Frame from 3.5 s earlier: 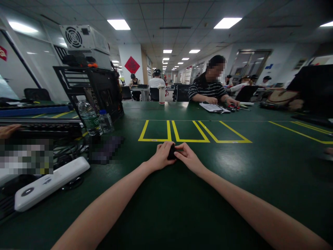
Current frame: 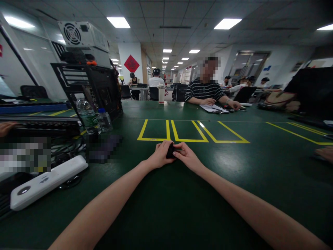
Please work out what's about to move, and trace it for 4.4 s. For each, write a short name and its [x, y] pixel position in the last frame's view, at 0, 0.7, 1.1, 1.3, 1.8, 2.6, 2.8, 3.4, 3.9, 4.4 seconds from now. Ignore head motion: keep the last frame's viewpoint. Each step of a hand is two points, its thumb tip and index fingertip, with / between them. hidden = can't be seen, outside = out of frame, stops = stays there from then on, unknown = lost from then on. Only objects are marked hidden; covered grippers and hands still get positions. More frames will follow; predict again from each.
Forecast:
black computer mouse: [170, 151] [171, 151] [171, 150] [170, 150] [171, 150] [171, 150] [172, 148] [126, 179] [86, 198] [146, 162]
left hand: [175, 159]/[175, 144] [175, 159]/[176, 144] [174, 159]/[175, 144] [175, 158]/[175, 144] [176, 159]/[175, 144] [176, 158]/[175, 146] [177, 157]/[175, 145] [130, 189]/[133, 166] [92, 206]/[97, 178] [152, 172]/[152, 154]
right hand: [175, 153]/[174, 148] [175, 152]/[174, 147] [176, 154]/[174, 147] [175, 153]/[174, 146] [176, 152]/[174, 145] [184, 149]/[186, 143] [183, 154]/[185, 144] [129, 185]/[134, 169] [84, 203]/[96, 183] [149, 163]/[147, 159]

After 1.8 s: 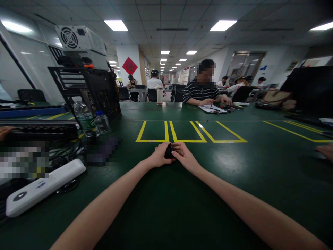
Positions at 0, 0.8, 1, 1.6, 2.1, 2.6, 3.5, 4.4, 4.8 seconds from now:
black computer mouse: [169, 151] [169, 151] [170, 150] [123, 182] [83, 202] [143, 164] [171, 150] stops
left hand: [174, 160]/[173, 145] [174, 160]/[173, 147] [175, 158]/[172, 146] [128, 191]/[131, 168] [89, 210]/[95, 181] [150, 174]/[150, 156] [176, 159]/[176, 143] stops
right hand: [174, 153]/[172, 146] [182, 150]/[184, 144] [181, 155]/[182, 144] [126, 188]/[132, 172] [81, 208]/[93, 187] [146, 165]/[145, 161] [175, 150]/[172, 146] [174, 152]/[173, 146] [174, 148]/[172, 146]

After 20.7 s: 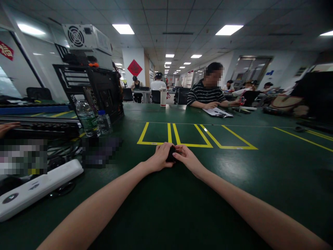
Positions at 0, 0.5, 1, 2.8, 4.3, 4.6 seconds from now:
black computer mouse: [171, 154] [171, 153] [171, 150] [73, 226] [173, 153] [173, 153]
black mouse cover: hidden [179, 154] [186, 154] hidden hidden hidden
left hand: [173, 163]/[176, 148] [174, 161]/[174, 146] [179, 158]/[175, 145] [83, 240]/[95, 202] [177, 163]/[179, 147] [177, 162]/[179, 147]
right hand: [175, 154]/[174, 148] [180, 155]/[177, 148] [184, 157]/[185, 147] [77, 237]/[88, 212] [177, 156]/[175, 150] [177, 154]/[176, 150]

